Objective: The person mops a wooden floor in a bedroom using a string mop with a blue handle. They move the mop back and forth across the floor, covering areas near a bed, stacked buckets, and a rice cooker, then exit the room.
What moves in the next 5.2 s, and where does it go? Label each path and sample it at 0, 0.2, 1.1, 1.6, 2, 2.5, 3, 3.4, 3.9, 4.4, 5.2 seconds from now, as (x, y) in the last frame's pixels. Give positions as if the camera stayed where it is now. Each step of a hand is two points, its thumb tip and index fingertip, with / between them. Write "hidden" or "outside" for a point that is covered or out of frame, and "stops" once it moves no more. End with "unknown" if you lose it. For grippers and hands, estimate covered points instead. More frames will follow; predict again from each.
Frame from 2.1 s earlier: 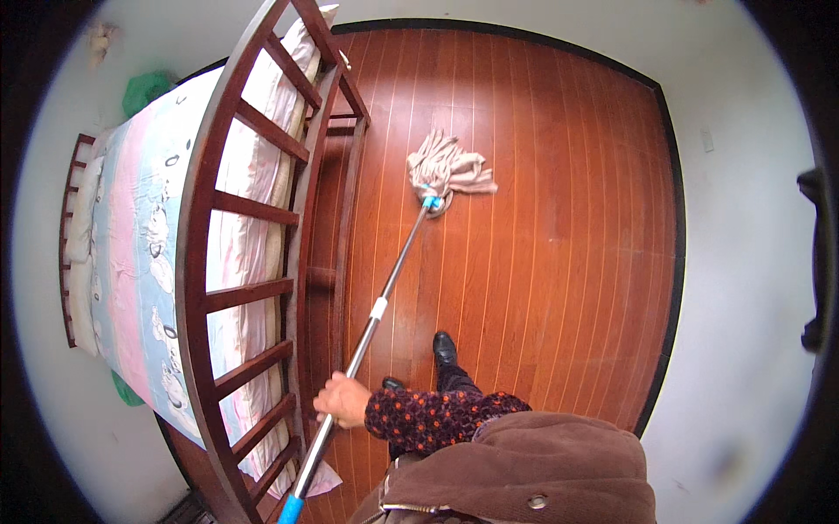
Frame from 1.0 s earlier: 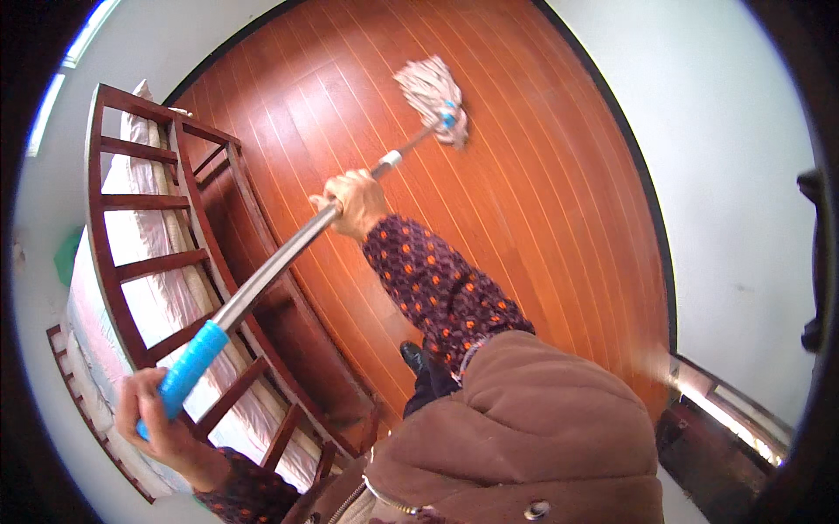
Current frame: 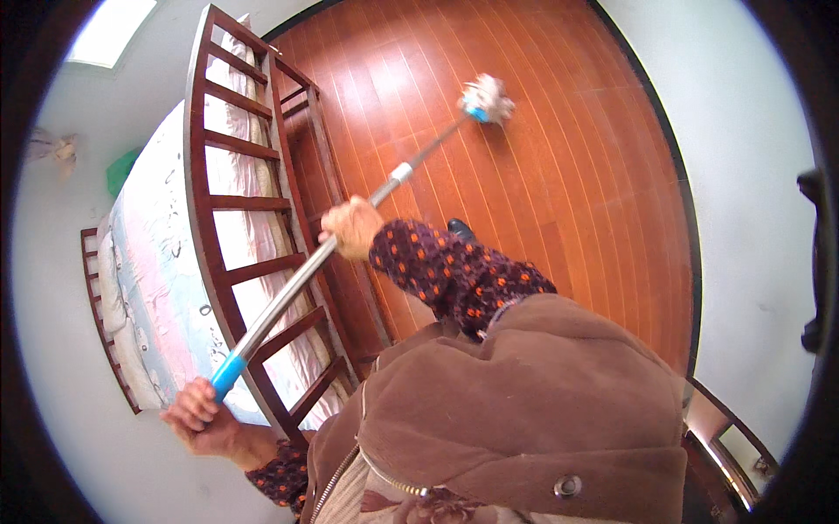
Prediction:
string mop with blue handle: (380, 195) (361, 179) (304, 307) (355, 381) (453, 312) (618, 108) (640, 191) (604, 51) outside (639, 17) outside
left hand: (162, 415)/(198, 430) (175, 375)/(209, 398) outside outside outside (590, 225)/(550, 251) (622, 82)/(605, 91) outside outside unknown
right hand: (323, 238)/(336, 235) (314, 223)/(326, 216) (269, 346)/(271, 339) (317, 419)/(320, 407) (392, 354)/(392, 351) (537, 107)/(541, 109) (607, 202)/(610, 211) (540, 58)/(544, 55) outside (606, 47)/(608, 53) outside

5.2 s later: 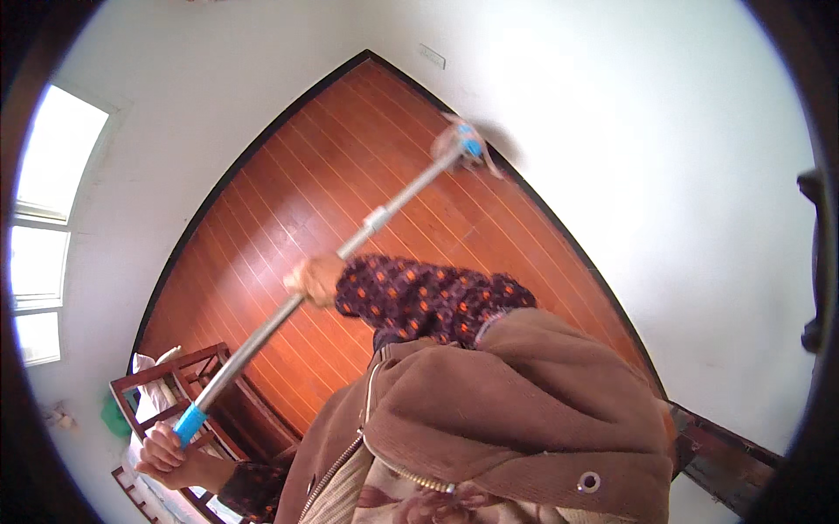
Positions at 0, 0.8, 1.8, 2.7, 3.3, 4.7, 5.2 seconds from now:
string mop with blue handle: (351, 245) (399, 93) (254, 107) (322, 87) (326, 158) (330, 188) (212, 155)
left hand: (140, 459)/(168, 469) (203, 30)/(195, 63) (38, 178)/(43, 202) (182, 10)/(173, 27) (155, 125)/(156, 136) (205, 141)/(205, 157) (59, 266)/(71, 285)
right hand: (310, 292)/(307, 287) (376, 114)/(391, 122) (201, 144)/(203, 139) (313, 118)/(323, 117) (325, 184)/(331, 180) (337, 216)/(351, 217) (183, 198)/(199, 196)

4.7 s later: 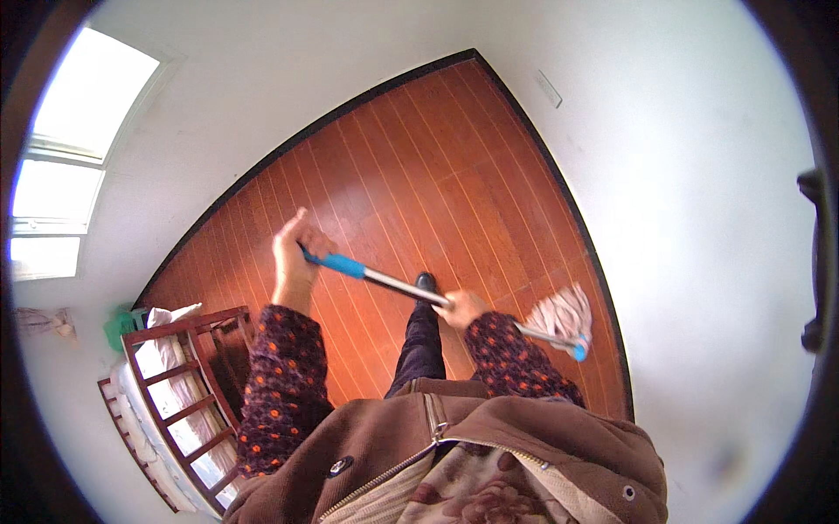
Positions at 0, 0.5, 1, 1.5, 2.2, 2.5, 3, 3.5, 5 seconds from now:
string mop with blue handle: (438, 300) (291, 222) (240, 187) (417, 333) (314, 265) (265, 199) (304, 195) (484, 244) (560, 411)
left hand: (283, 201)/(284, 230) (87, 347)/(108, 367) (97, 240)/(111, 269) (243, 256)/(256, 281) (108, 388)/(133, 408) (124, 326)/(145, 349) (76, 261)/(88, 295) (271, 116)/(262, 206) outside
right hand: (427, 304)/(439, 305) (244, 252)/(265, 248) (245, 192)/(257, 190) (405, 334)/(419, 331) (272, 288)/(283, 285) (250, 226)/(256, 221) (248, 221)/(254, 216) (446, 237)/(454, 241) (507, 417)/(511, 414)

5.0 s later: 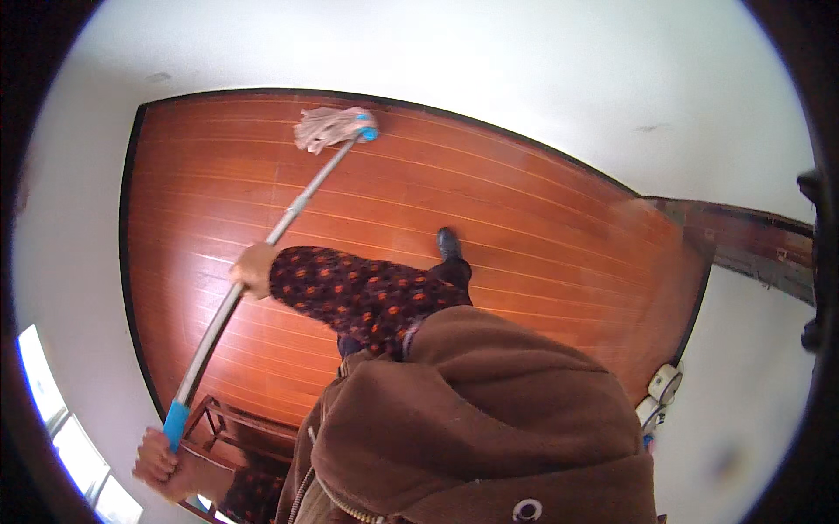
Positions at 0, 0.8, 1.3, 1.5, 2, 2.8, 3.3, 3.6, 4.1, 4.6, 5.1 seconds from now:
string mop with blue handle: (275, 236) (591, 245) (551, 258) (592, 246) (685, 247) (651, 316) (672, 335) (686, 335) (624, 393) (555, 400) (589, 421)
left hand: (140, 466)/(164, 477) (433, 380)/(422, 392) (586, 505)/(580, 499) (642, 483)/(636, 477) (707, 276)/(702, 292) outside (718, 440)/(711, 442) (715, 439)/(705, 442) (574, 512)/(582, 507) (599, 499)/(602, 489) outside
right hand: (250, 289)/(251, 283) (538, 268)/(538, 264) (490, 310)/(490, 308) (533, 295)/(538, 291) (655, 249)/(655, 247) (653, 387)/(653, 385) (631, 335)/(632, 330) (646, 327)/(646, 324) (611, 389)/(605, 385) (515, 387)/(516, 380) (562, 435)/(559, 434)

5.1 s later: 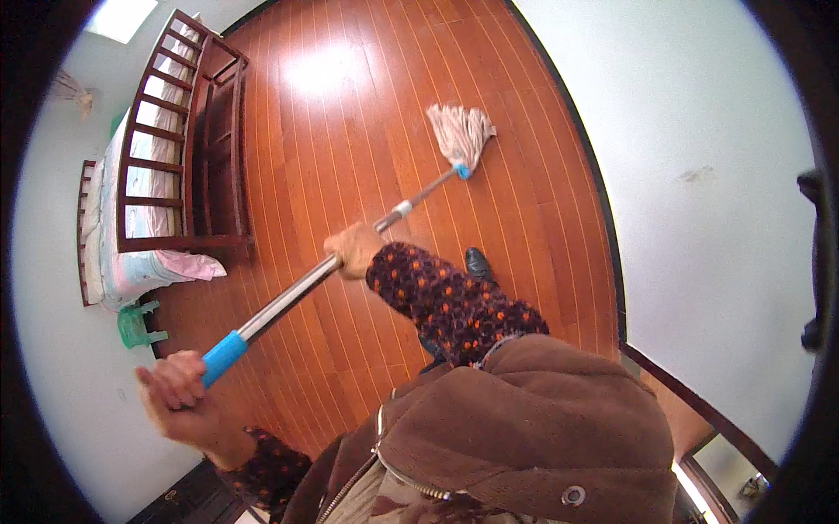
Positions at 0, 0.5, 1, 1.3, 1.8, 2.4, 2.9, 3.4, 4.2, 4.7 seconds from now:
string mop with blue handle: (380, 225) (327, 363) (290, 119) (309, 89) (289, 223) (233, 151) outside (255, 11) outside outside
left hand: (141, 376)/(173, 407) (141, 359)/(159, 379) (97, 226)/(116, 249) (130, 106)/(138, 137) (176, 142)/(177, 161) (119, 185)/(126, 197) (177, 38)/(183, 46) (170, 20)/(169, 28) outside outside
right hand: (338, 267)/(339, 261) (328, 366)/(338, 356) (305, 137)/(312, 135) (315, 109)/(328, 113) (311, 244)/(326, 244) (256, 163)/(255, 159) (256, 30)/(259, 27) (241, 37)/(245, 35) outside outside

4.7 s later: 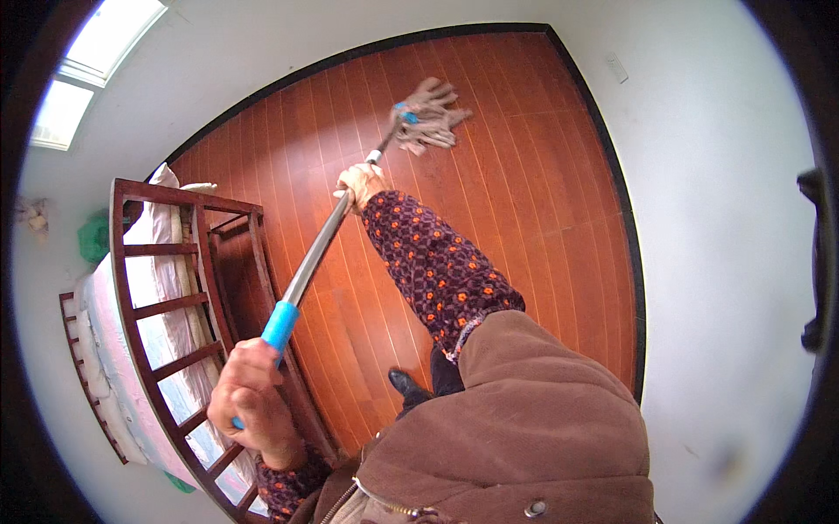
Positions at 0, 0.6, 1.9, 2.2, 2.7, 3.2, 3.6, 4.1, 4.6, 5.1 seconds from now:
string mop with blue handle: (350, 194) (417, 326) (309, 258) (383, 369) (344, 450) (428, 489) outside outside outside outside
left hand: (217, 389)/(256, 397) (204, 359)/(228, 388) (62, 352)/(89, 391) (163, 354)/(185, 375) (195, 519)/outside outside outside outside outside outside
right hand: (336, 195)/(345, 192) (411, 297)/(428, 303) (296, 250)/(318, 252) (384, 347)/(401, 348) (336, 417)/(352, 412) (371, 451)/(382, 450) (474, 509)/(480, 508) outside/(467, 522) (482, 523)/(486, 521) outside

